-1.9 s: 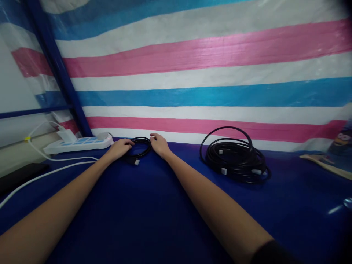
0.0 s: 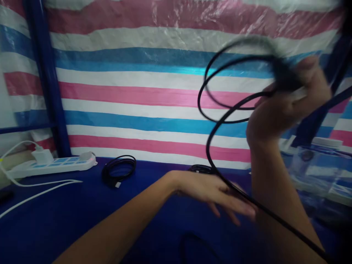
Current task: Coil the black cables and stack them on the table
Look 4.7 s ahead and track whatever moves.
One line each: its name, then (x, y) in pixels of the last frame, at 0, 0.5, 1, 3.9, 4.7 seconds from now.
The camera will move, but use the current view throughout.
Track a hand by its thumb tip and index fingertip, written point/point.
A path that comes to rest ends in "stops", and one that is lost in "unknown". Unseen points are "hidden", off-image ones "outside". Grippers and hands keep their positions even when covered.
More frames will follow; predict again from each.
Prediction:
black cable with silver plugs: (242, 99) (226, 146) (184, 156) (185, 216) (177, 206)
left hand: (254, 211)/(260, 206) (184, 194)/(175, 201) (179, 139)/(189, 146) (191, 195)/(191, 193) (186, 189)/(191, 201)

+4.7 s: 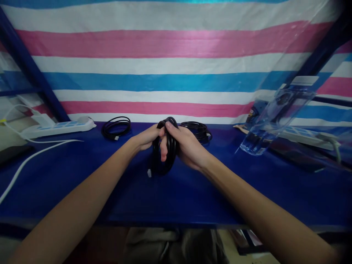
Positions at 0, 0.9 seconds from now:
black cable with silver plugs: (164, 148) (170, 135)
left hand: (167, 131)/(171, 138) (171, 130)/(170, 129)
right hand: (167, 122)/(159, 138) (160, 152)/(159, 158)

